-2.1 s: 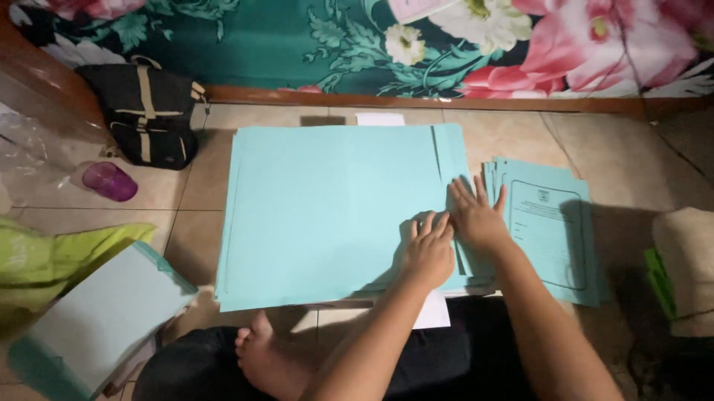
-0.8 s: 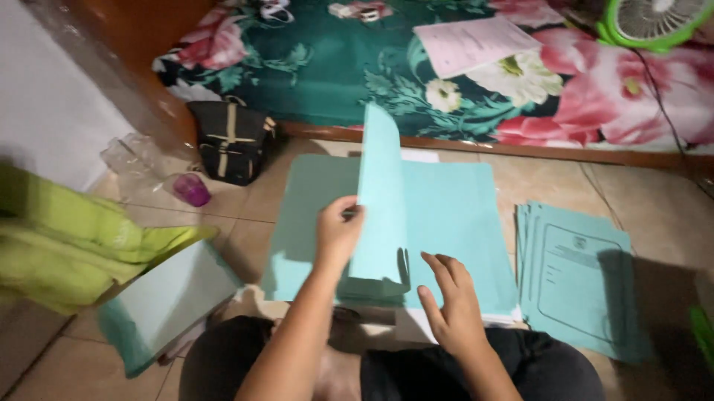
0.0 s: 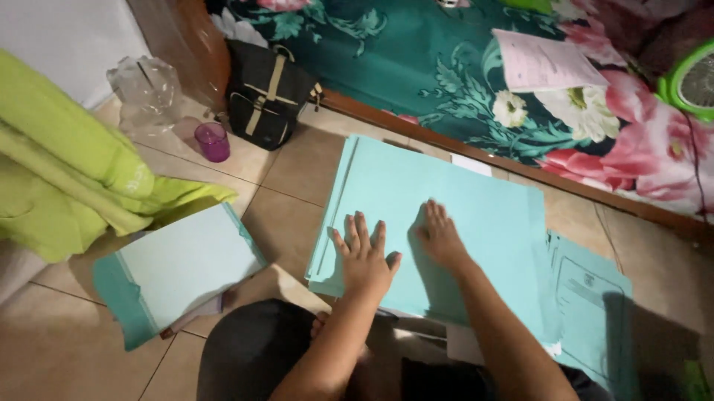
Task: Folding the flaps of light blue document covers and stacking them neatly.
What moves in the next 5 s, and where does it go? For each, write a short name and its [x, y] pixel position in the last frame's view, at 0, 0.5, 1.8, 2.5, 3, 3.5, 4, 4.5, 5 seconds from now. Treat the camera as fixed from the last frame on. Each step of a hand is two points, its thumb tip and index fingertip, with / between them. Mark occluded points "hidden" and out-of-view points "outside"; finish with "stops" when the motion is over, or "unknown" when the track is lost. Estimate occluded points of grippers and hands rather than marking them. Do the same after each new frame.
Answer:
light blue document cover: [390, 223] [398, 216] [448, 239] [614, 318] [604, 330] stops
light blue document cover: [496, 247] [496, 247] [496, 247] [496, 247] [430, 238] [423, 238] stops
left hand: [401, 253]/[380, 223] [401, 248]/[379, 218] [405, 259]/[393, 245] [607, 317]/[606, 299] [533, 285]/[543, 278] [525, 278]/[534, 278] [521, 276]/[531, 277] [520, 277]/[525, 282] [521, 277]/[523, 283]
right hand: [417, 226]/[427, 203] [425, 240]/[433, 229] [492, 287]/[508, 270] [651, 367]/[657, 362] [557, 305]/[558, 296] [552, 301]/[563, 293] [539, 308]/[550, 304] [536, 303]/[549, 302] [539, 292]/[554, 283]

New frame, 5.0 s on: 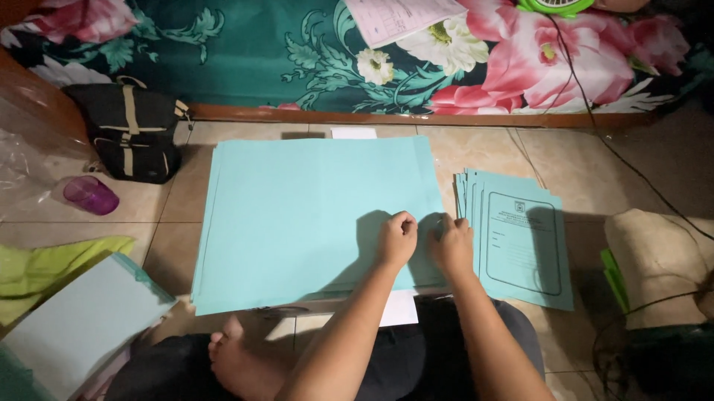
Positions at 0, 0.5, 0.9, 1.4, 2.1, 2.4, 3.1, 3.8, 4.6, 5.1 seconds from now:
light blue document cover: [321, 223] [322, 224] [320, 220] [322, 226] [319, 224] [322, 222] [330, 198] [300, 229] [287, 225] [370, 219]
left hand: [410, 226]/[414, 230] [412, 228]/[415, 230] [419, 234]/[427, 214] [420, 236]/[413, 212] [410, 231]/[412, 208] [409, 232]/[415, 211] [306, 225]/[307, 205] [281, 253]/[258, 230] [289, 289]/[292, 285] [293, 266]/[272, 245]
right hand: [434, 233]/[446, 218] [437, 234]/[443, 227] [435, 242]/[430, 237] [426, 200]/[415, 181] [442, 272]/[434, 244] [443, 267]/[445, 267] [377, 274]/[376, 258] [312, 199]/[326, 176] [386, 255]/[371, 255] [416, 263]/[428, 248]

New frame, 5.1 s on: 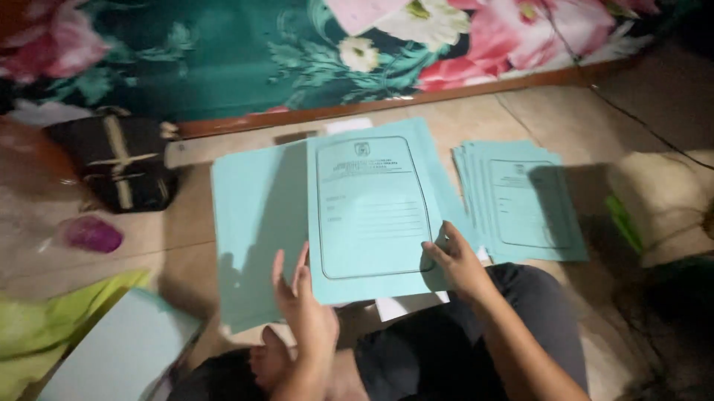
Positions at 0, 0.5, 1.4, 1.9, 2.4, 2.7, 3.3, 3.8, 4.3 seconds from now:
light blue document cover: [374, 209] [532, 176] [519, 203] stops
light blue document cover: [266, 228] [266, 228] [328, 221] [324, 224] [331, 220] [332, 223] [320, 227] [323, 226] [338, 214]
left hand: [306, 271]/[280, 254] [496, 203]/[481, 178] [407, 222]/[404, 209] [391, 237]/[392, 226] [312, 251]/[315, 241] [398, 211]/[406, 195] [408, 213]/[401, 188] [402, 210]/[399, 188] [440, 209]/[423, 206]
right hand: [427, 246]/[436, 228] [595, 209]/[617, 189] [450, 211]/[448, 204] [450, 222]/[450, 208] [455, 214]/[456, 213] [435, 226]/[435, 227] [402, 162]/[394, 142] [437, 275]/[439, 256] [443, 253]/[438, 231]

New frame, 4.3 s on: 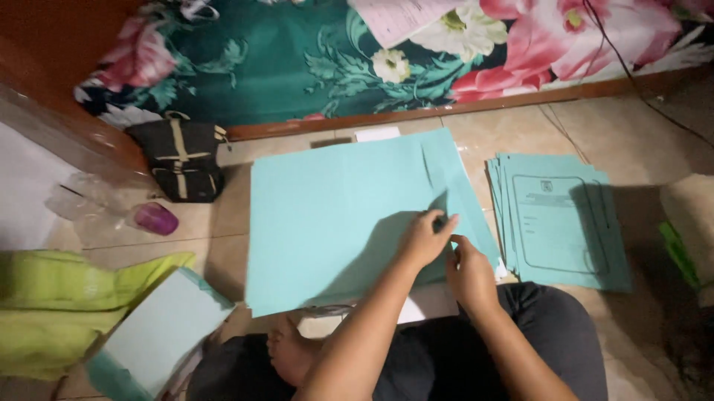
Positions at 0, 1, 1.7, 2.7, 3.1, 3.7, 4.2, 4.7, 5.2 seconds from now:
light blue document cover: [357, 217] [328, 234] [326, 239] [557, 201] [565, 237] stops
light blue document cover: hidden [379, 208] [379, 208] [379, 208] [379, 208] [332, 233] [337, 234] [336, 220] [327, 219]
left hand: [456, 220]/[441, 216] [304, 258]/[302, 237] [361, 343]/[346, 266] [489, 234]/[488, 223] [464, 250]/[461, 230] [430, 227]/[431, 210] [424, 213]/[427, 203] [429, 231]/[428, 205] [414, 225]/[426, 211]
right hand: [456, 264]/[453, 241] [365, 256]/[370, 225] [371, 260]/[374, 226] [600, 234]/[610, 231] [562, 226]/[573, 214] [442, 248]/[449, 228] [445, 260]/[434, 234] [441, 232]/[433, 212] [426, 202]/[429, 182]

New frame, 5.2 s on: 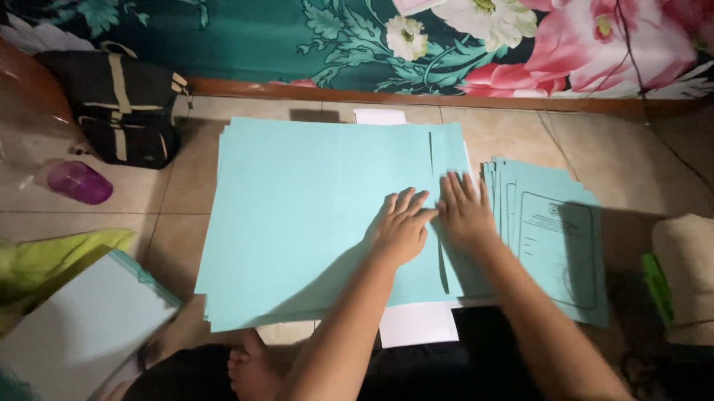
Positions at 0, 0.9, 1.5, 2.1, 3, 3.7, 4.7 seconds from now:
light blue document cover: [335, 214] [387, 213] [306, 225] [312, 220] [352, 189] [575, 201] [552, 240]
light blue document cover: hidden hidden [406, 221] [406, 221] [406, 221] [406, 221] [346, 233]
left hand: [423, 226]/[436, 211] [450, 219]/[439, 211] [284, 237]/[258, 211] [299, 244]/[279, 222] [329, 257]/[339, 237] [546, 250]/[531, 222] [443, 246]/[445, 228]
right hand: [439, 201]/[443, 178] [459, 283]/[455, 265] [359, 297]/[364, 257] [341, 202]/[353, 173] [376, 253]/[362, 246] [632, 261]/[650, 247] [470, 250]/[472, 235]

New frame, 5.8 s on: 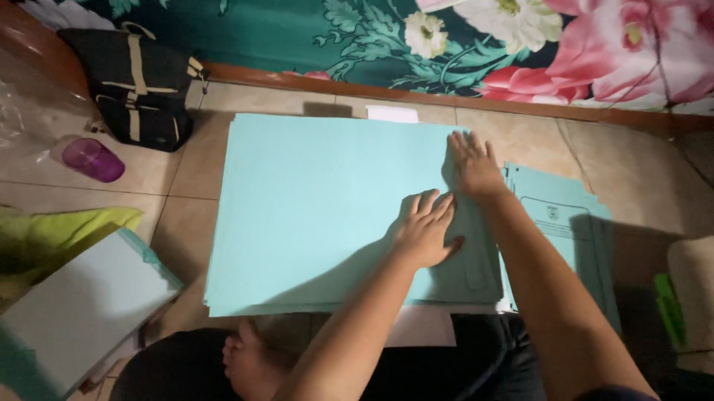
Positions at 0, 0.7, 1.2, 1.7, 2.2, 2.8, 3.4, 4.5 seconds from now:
light blue document cover: [351, 214] [362, 222] [353, 211] [262, 236] [290, 220] [341, 221] [356, 222] [351, 227]
left hand: [464, 240]/[452, 205] [451, 226]/[464, 213] [356, 205]/[352, 185] [299, 219]/[269, 194] [310, 230]/[281, 203] [403, 264]/[363, 233] [374, 291]/[375, 253] [391, 296]/[388, 278]
right hand: [460, 166]/[450, 137] [476, 263]/[492, 250] [396, 311]/[407, 264] [343, 274]/[350, 238] [339, 164]/[349, 135] [425, 266]/[425, 237] [412, 261]/[430, 225] [418, 254]/[436, 226]

